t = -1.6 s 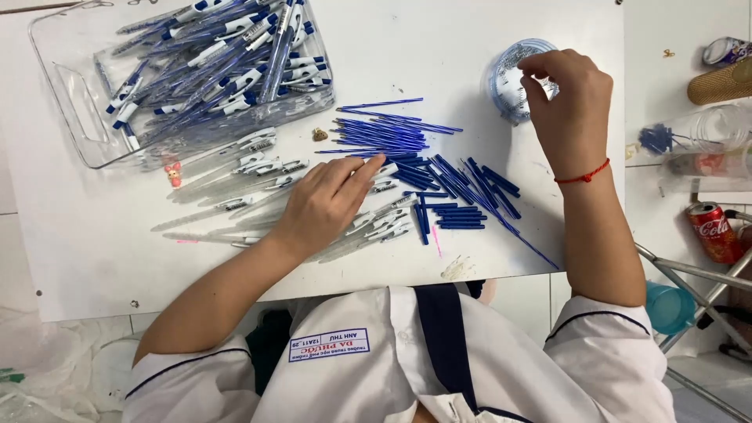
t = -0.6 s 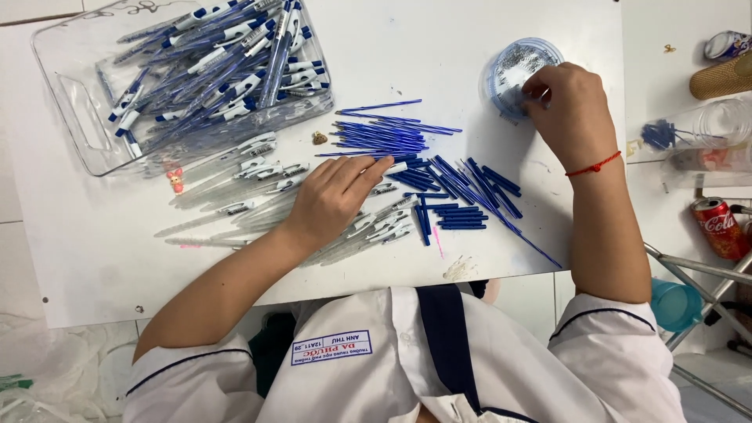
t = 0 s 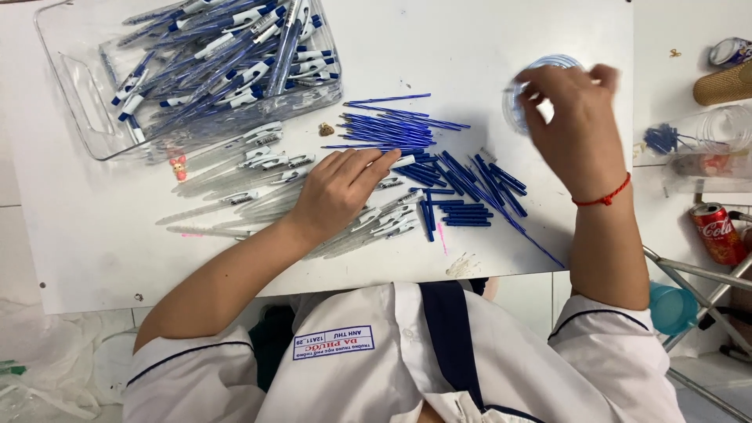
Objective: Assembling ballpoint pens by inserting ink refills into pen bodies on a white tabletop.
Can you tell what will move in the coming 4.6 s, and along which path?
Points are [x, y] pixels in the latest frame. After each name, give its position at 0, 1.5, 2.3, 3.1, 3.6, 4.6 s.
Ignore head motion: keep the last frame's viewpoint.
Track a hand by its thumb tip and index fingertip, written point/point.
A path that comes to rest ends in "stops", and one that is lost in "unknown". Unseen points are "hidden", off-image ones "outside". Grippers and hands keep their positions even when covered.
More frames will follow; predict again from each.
clear pen barrel with white clip: [385, 167] [361, 202] [361, 206] [365, 195] [385, 172] [366, 160]
small metal spring: hidden [395, 177] hidden [400, 181] [428, 152] hidden
left hand: [384, 166]/[396, 153] [398, 183]/[394, 174] [388, 182]/[387, 180] [396, 186]/[391, 176] [383, 176]/[398, 157] [367, 166]/[367, 149]
right hand: [531, 97]/[516, 86] [409, 174]/[403, 166] [523, 105]/[513, 97] [411, 180]/[405, 173] [438, 155]/[433, 145] [436, 141]/[432, 134]

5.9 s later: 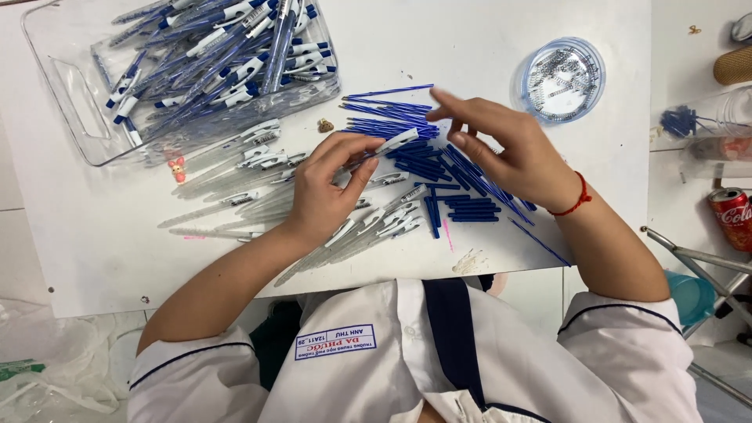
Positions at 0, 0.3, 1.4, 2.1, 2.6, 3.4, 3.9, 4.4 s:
dark blue pen plunger: hidden [438, 160] [446, 126] [436, 151] [439, 140] [433, 149] stops
left hand: [374, 158]/[383, 141] [370, 155]/[379, 137] [372, 161]/[360, 123] [380, 171]/[365, 128] [377, 167]/[362, 129] [378, 170]/[362, 131] [378, 171]/[362, 134] [377, 173]/[360, 139]
right hand: [456, 131]/[434, 90] [430, 164]/[430, 154] [464, 124]/[455, 119] [437, 152]/[429, 150] [457, 132]/[451, 129] [436, 146]/[432, 141] [432, 151]/[429, 148] [430, 150]/[429, 143]

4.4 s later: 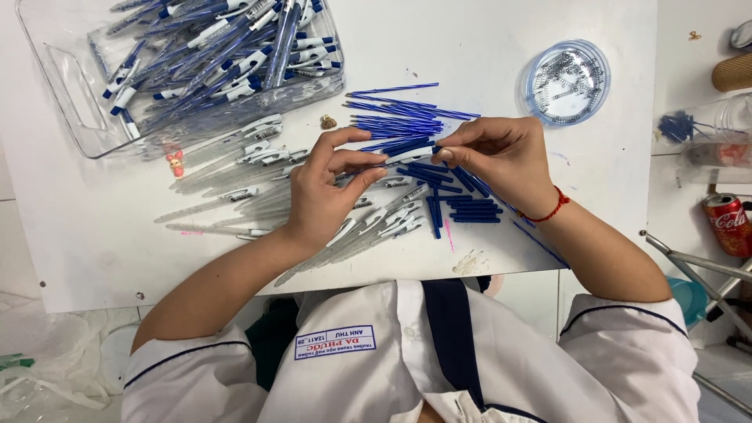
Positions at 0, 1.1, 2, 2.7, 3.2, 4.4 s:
clear pen barrel with white clip: hidden [361, 170] [361, 147] [400, 166] stops
left hand: [381, 171]/[366, 136] [381, 185]/[372, 181] [352, 158]/[361, 142] [383, 175]/[400, 160] [385, 181]/[406, 166] [384, 182]/[403, 165]
right hand: [435, 150]/[435, 142] [506, 94]/[496, 85] [595, 77]/[588, 78] [452, 153]/[450, 147] [455, 169]/[450, 164] [451, 163]/[444, 140]

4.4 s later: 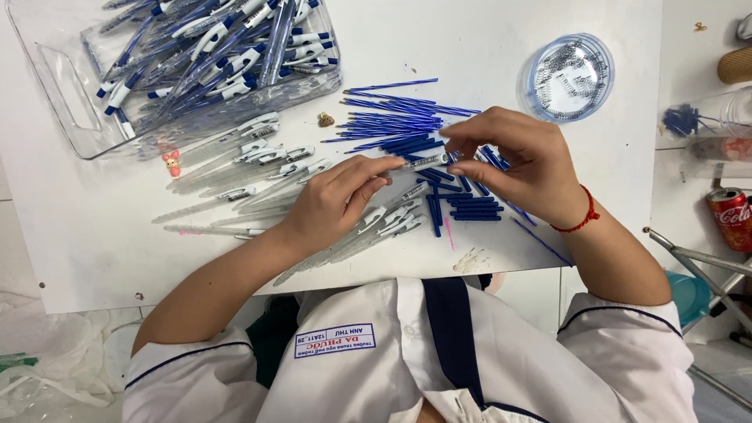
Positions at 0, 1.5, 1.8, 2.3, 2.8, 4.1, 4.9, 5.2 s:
clear pen barrel with white clip: [398, 168] [363, 139] [365, 141] [373, 149] [322, 135] [369, 148] [379, 161] [384, 166]
thin blue ink refill: hidden [471, 84] [464, 98] [431, 132] hidden [361, 153] [368, 165] [374, 169]
dark blue pen plunger: hidden hidden hidden hidden hidden [456, 128] [441, 149] [440, 156]
left hand: [382, 181]/[402, 163] [366, 154]/[362, 131] [368, 158]/[365, 132] [371, 163]/[373, 143] [329, 149]/[316, 129] [371, 158]/[372, 143] [376, 174]/[384, 157] [380, 177]/[387, 159]
right hand: [450, 161]/[443, 137] [534, 72]/[522, 73] [526, 78]/[514, 85] [508, 109]/[485, 117] [435, 142]/[429, 141] [476, 124]/[470, 121] [456, 145]/[446, 143] [446, 156]/[438, 153]

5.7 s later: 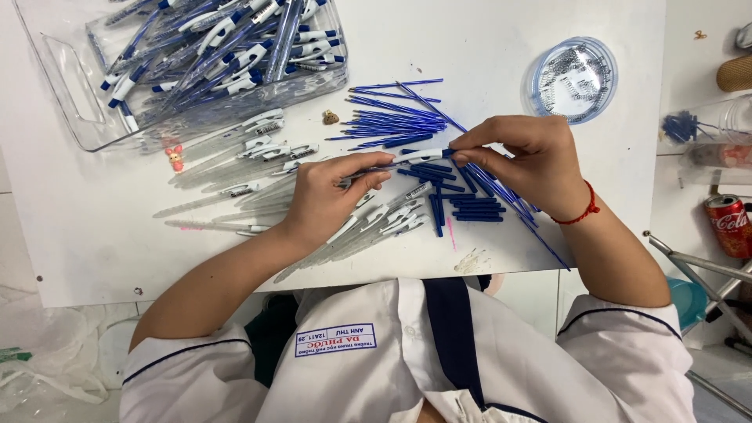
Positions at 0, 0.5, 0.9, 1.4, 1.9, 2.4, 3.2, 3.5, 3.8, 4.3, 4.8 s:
clear pen barrel with white clip: [388, 165] [388, 166] [373, 146] hidden hidden hidden hidden hidden hidden hidden hidden
clear pen barrel with white clip: hidden hidden hidden hidden hidden [350, 150] [387, 164] [393, 168] [392, 166] [353, 163] [357, 149]
thin blue ink refill: [378, 168] [379, 169] [366, 150] hidden hidden hidden hidden hidden hidden hidden hidden
thin blue ink refill: [432, 107] [432, 107] [432, 107] [432, 107] [432, 107] [432, 107] [432, 107] [432, 107] [432, 107] [432, 110] [480, 105]
dark blue pen plunger: [448, 153] [445, 155] [433, 130] hidden hidden hidden hidden hidden hidden hidden hidden
left hand: [384, 174]/[390, 156] [384, 173]/[390, 155] [367, 158]/[371, 142] [307, 103]/[303, 97] [341, 175]/[331, 160] [354, 163]/[366, 133] [385, 169]/[400, 152] [390, 176]/[404, 158] [389, 175]/[401, 153] [351, 170]/[349, 145] [373, 155]/[370, 135]
right hand: [456, 147]/[451, 146] [447, 154]/[445, 150] [453, 140]/[447, 125] [483, 108]/[485, 80] [567, 66]/[572, 50] [582, 95]/[576, 85] [447, 163]/[438, 159] [437, 168]/[427, 165] [442, 163]/[437, 136] [440, 131]/[437, 126] [529, 92]/[524, 96]

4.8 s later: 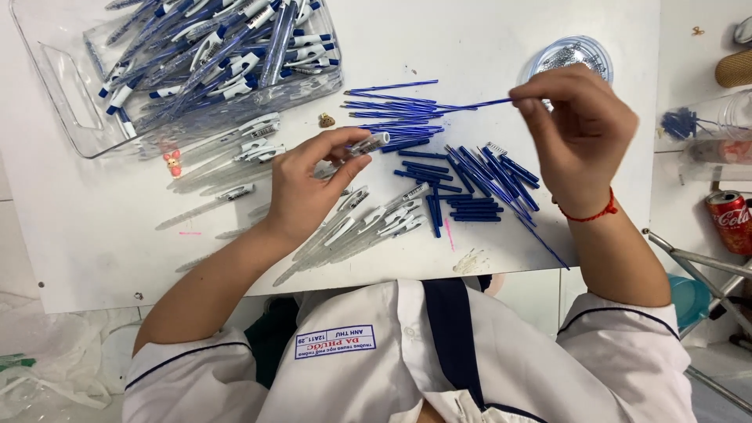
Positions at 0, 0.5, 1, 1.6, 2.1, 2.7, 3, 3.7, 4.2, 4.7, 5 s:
clear pen barrel with white clip: [353, 152] [353, 157] [355, 160] [341, 147] [345, 155] [348, 159] [351, 161] [354, 170] [359, 174] [364, 178] [366, 179]
thin blue ink refill: [474, 106] [457, 124] [445, 134] [384, 148] [338, 159] [341, 162] [343, 165] [347, 173] [352, 176] [357, 180] [359, 180]
dark blue pen plunger: hidden hidden hidden hidden [416, 177] [416, 168] [431, 146] [424, 157] [424, 165] [426, 169] [423, 172]
left hand: [369, 158]/[365, 137] [373, 165]/[367, 140] [375, 168]/[370, 143] [351, 154]/[340, 131] [367, 154]/[359, 136] [369, 158]/[366, 141] [371, 161]/[371, 145] [376, 170]/[378, 153] [380, 174]/[384, 160] [388, 184]/[392, 167] [388, 184]/[393, 167]
right hand: [522, 91]/[517, 96] [520, 106]/[516, 110] [504, 112]/[500, 119] [433, 167]/[430, 160] [443, 165]/[442, 159] [432, 168]/[425, 161] [441, 155]/[429, 138] [453, 148]/[443, 147] [448, 150]/[437, 151] [440, 157]/[436, 157] [434, 164]/[429, 156]

